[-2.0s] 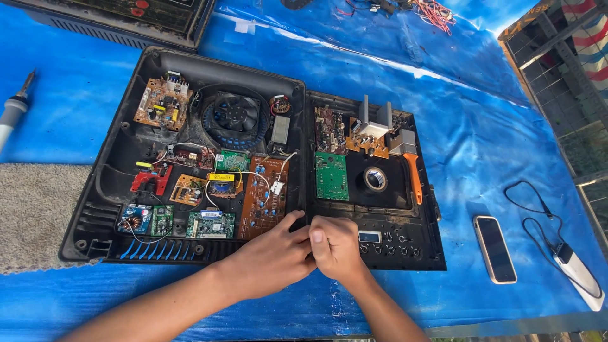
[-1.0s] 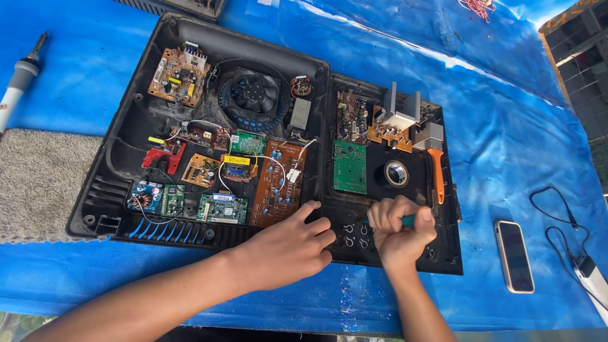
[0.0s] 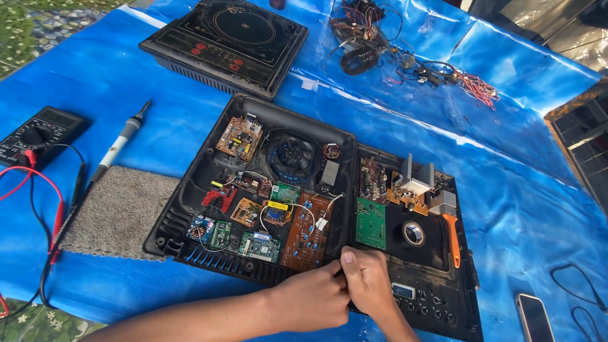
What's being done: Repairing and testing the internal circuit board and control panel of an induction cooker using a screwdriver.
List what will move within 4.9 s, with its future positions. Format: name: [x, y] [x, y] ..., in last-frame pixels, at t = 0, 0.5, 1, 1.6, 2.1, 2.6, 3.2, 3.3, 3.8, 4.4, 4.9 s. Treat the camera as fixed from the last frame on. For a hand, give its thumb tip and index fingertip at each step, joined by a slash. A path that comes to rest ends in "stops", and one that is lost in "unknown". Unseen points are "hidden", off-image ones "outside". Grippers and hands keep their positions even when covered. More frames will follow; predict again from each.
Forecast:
teal screwdriver: hidden hidden [373, 240] [368, 227] [367, 224] [400, 250] [424, 281] [424, 280] [421, 280] [377, 292] [370, 302]
left hand: [342, 304]/[341, 301] [338, 303]/[328, 305] [337, 303]/[327, 307] [342, 299]/[324, 309] [344, 298]/[326, 304] [341, 298]/[325, 307] [341, 300]/[322, 306] [341, 300]/[321, 306] [339, 305]/[332, 306] [331, 302]/[328, 305] [330, 299]/[329, 309]
right hand: [346, 251]/[361, 278] [364, 247]/[364, 273] [370, 217]/[369, 242] [364, 206]/[367, 232] [365, 205]/[366, 229] [411, 233]/[396, 252] [453, 275]/[422, 283] [454, 275]/[421, 283] [437, 277]/[404, 285] [379, 301]/[368, 294] [365, 310]/[364, 300]

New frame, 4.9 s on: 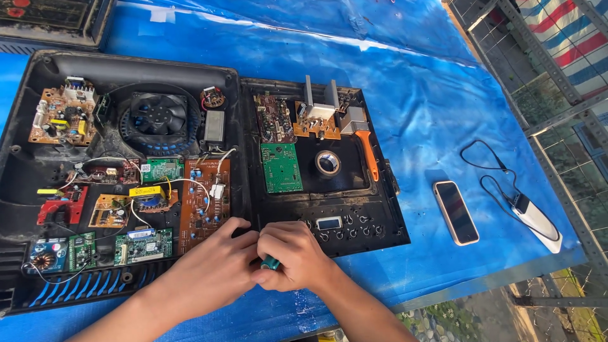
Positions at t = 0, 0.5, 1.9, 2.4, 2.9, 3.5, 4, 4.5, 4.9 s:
teal screwdriver: [272, 261] [270, 283] [319, 197] [260, 189] [324, 213] [301, 198] [329, 186] [273, 213] [319, 197]
right hand: [259, 278]/[271, 258] [254, 314]/[264, 280] [333, 189]/[316, 204] [254, 173]/[274, 204] [342, 201]/[325, 222] [309, 192]/[304, 215] [359, 164]/[334, 194] [272, 217]/[286, 228] [339, 188]/[317, 211]

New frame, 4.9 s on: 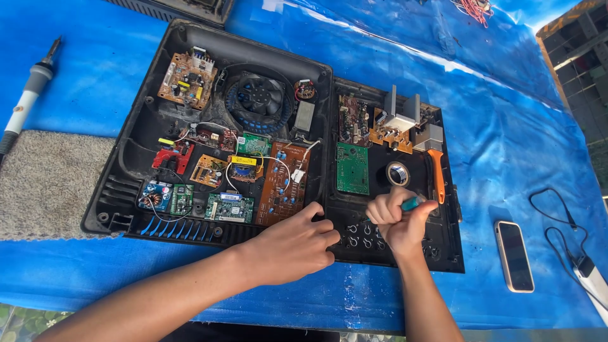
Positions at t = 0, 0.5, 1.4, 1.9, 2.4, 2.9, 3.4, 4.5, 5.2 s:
teal screwdriver: [404, 206] [406, 208] [413, 207] [412, 208] [406, 207] [410, 211] [410, 211] [382, 217] [405, 213]
right hand: [432, 203]/[396, 219] [449, 201]/[408, 216] [458, 199]/[418, 211] [461, 201]/[420, 212] [455, 192]/[414, 208] [457, 201]/[409, 218] [449, 193]/[416, 209] [388, 187]/[385, 221] [454, 176]/[436, 209]

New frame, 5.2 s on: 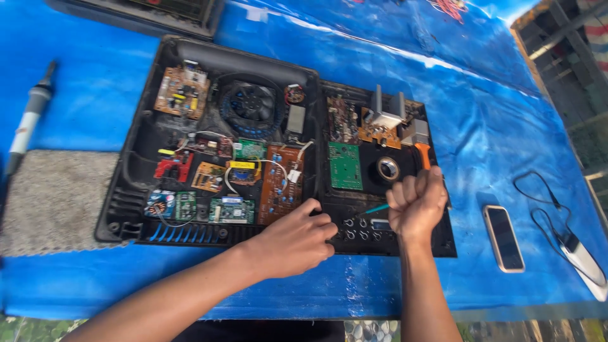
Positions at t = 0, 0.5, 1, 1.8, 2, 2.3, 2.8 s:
teal screwdriver: [396, 204] [369, 207] [394, 206] [354, 208] [389, 200] [399, 208] [403, 207]
right hand: [438, 167]/[424, 198] [379, 171]/[386, 202] [429, 174]/[421, 205] [345, 189]/[345, 214] [384, 174]/[381, 210] [427, 173]/[421, 204] [447, 175]/[431, 207]

